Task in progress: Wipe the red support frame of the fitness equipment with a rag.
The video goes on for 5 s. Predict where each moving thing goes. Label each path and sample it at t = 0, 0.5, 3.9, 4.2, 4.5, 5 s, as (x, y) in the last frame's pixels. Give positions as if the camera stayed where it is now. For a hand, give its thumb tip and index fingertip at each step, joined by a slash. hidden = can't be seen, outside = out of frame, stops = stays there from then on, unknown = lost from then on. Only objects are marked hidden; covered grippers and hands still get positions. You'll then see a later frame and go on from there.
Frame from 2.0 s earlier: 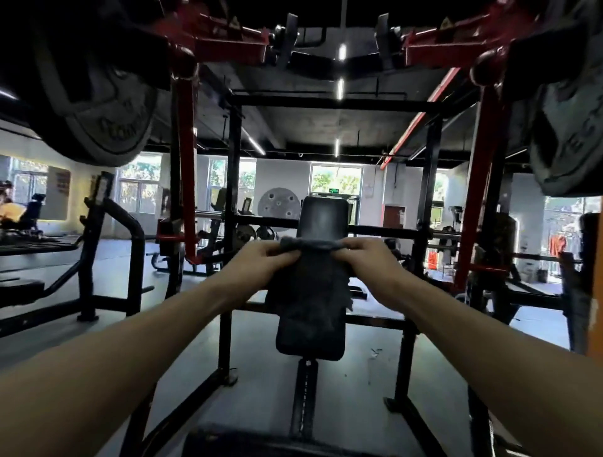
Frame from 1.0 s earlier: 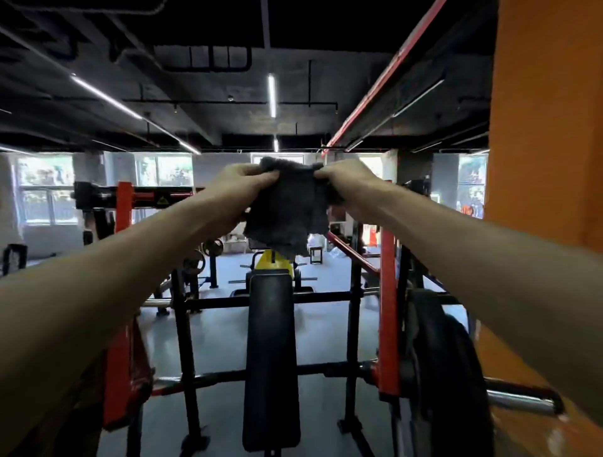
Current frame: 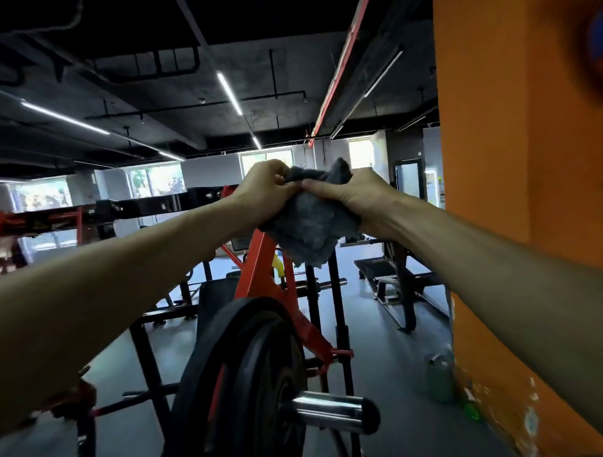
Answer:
dark grey rag: (311, 215) (338, 224) (274, 283) (276, 287) (270, 298) (266, 293)
left hand: (303, 182)/(298, 184) (304, 205)/(307, 205) unknown
right hand: (304, 186)/(315, 195) (341, 210)/(342, 208) (273, 282)/(262, 282) (273, 285)/(261, 276) (272, 313)/(262, 298) (268, 312)/(258, 303)

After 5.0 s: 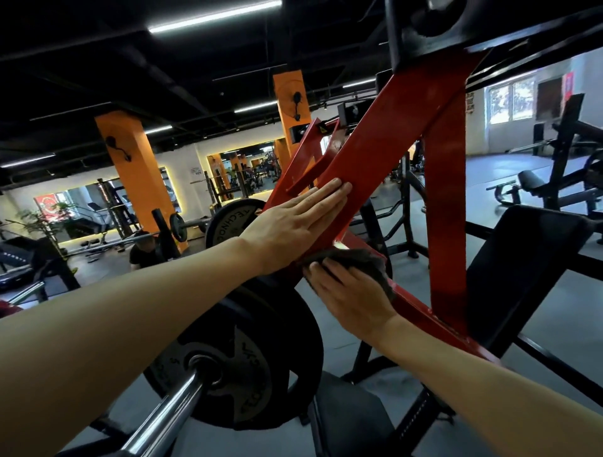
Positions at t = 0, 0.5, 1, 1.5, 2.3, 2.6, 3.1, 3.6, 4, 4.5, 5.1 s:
dark grey rag: (356, 266) (426, 379) (458, 333) (489, 360) (471, 353) (525, 420) outside outside outside outside outside
left hand: (309, 231)/(339, 190) (343, 265)/(378, 225) (405, 325)/(414, 282) (397, 336)/(403, 289) (399, 332)/(407, 288) (404, 331)/(411, 285) (444, 378)/(475, 352) (522, 435)/(559, 401) (526, 451)/(553, 414) (528, 448)/(567, 416) outside
right hand: (327, 290)/(311, 271) (444, 358)/(427, 333) (442, 352)/(446, 323) (459, 367)/(475, 344) (457, 368)/(471, 342) (554, 414)/(544, 396) outside outside outside outside outside

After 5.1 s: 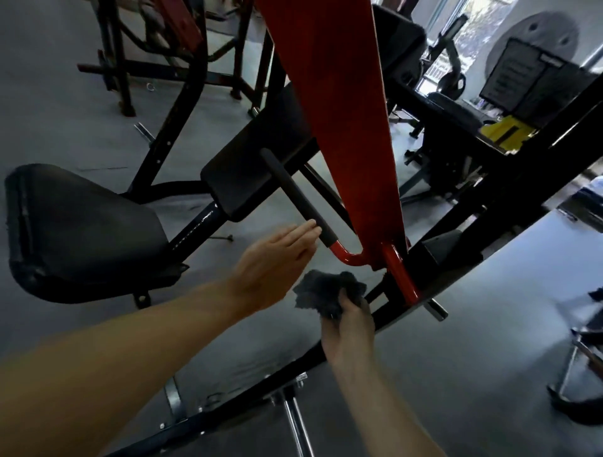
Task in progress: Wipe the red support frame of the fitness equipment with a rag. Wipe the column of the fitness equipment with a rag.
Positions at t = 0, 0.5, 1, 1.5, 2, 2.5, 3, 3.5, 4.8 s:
dark grey rag: (328, 292) (341, 269) (355, 276) (334, 290) hidden hidden hidden hidden hidden
left hand: (295, 260)/(320, 235) (292, 254)/(324, 224) (294, 264)/(323, 229) (321, 281)/(329, 211) unknown
right hand: (336, 290)/(341, 280) (335, 281)/(360, 245) (349, 292)/(361, 268) (360, 284)/(336, 261) unknown

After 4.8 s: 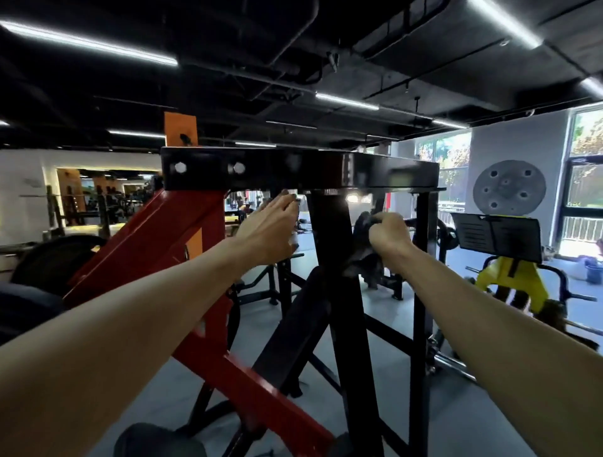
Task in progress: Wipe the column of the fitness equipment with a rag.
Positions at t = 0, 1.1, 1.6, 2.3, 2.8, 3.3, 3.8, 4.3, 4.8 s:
dark grey rag: (364, 250) outside outside outside outside outside outside outside outside
left hand: (300, 244)/(298, 200) outside outside outside outside outside outside outside outside
right hand: (378, 233)/(363, 230) outside outside outside outside outside outside outside outside

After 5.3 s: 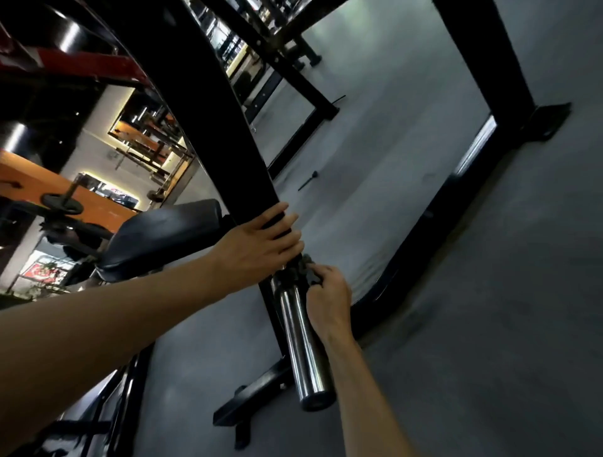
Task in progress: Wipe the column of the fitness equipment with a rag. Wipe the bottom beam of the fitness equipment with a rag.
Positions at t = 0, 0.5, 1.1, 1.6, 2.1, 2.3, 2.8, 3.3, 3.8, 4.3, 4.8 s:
dark grey rag: (307, 271) (308, 275) (212, 269) (294, 326) (302, 335) (301, 331) (280, 359) (289, 357) (282, 356) (233, 411) (235, 431)
left hand: (277, 249)/(298, 235) (266, 257)/(293, 233) (252, 309)/(248, 279) (289, 368)/(287, 342) (286, 378)/(281, 351) (271, 390)/(263, 363) (267, 415)/(259, 377) (273, 421)/(258, 378) (261, 426)/(252, 385) (205, 452)/(207, 417) (206, 449)/(209, 418)
right hand: (315, 283)/(296, 274) (322, 267)/(302, 270) (225, 272)/(214, 263) (297, 354)/(309, 344) (301, 368)/(311, 347) (301, 356)/(310, 337) (290, 385)/(279, 372) (290, 375)/(282, 362) (286, 380)/(276, 364) (233, 437)/(227, 423) (234, 442)/(223, 426)

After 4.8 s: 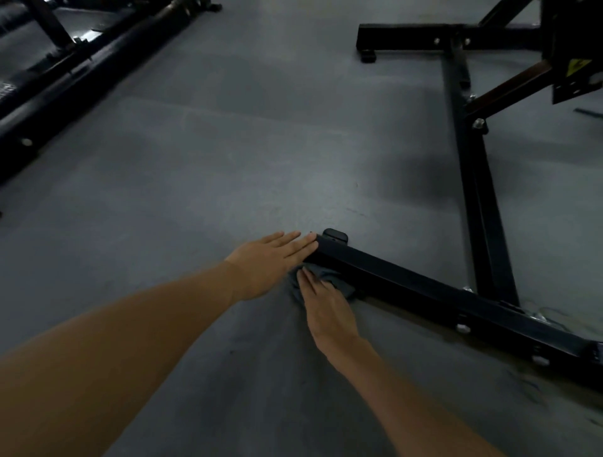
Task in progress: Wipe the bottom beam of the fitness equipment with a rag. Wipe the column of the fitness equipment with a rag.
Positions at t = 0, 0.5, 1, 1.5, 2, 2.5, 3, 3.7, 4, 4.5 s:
dark grey rag: (322, 283) (407, 346) outside hidden hidden outside hidden outside outside outside
left hand: (274, 261)/(316, 239) (396, 308)/(411, 277) outside unknown
right hand: (310, 290)/(307, 258) (425, 356)/(416, 345) outside unknown

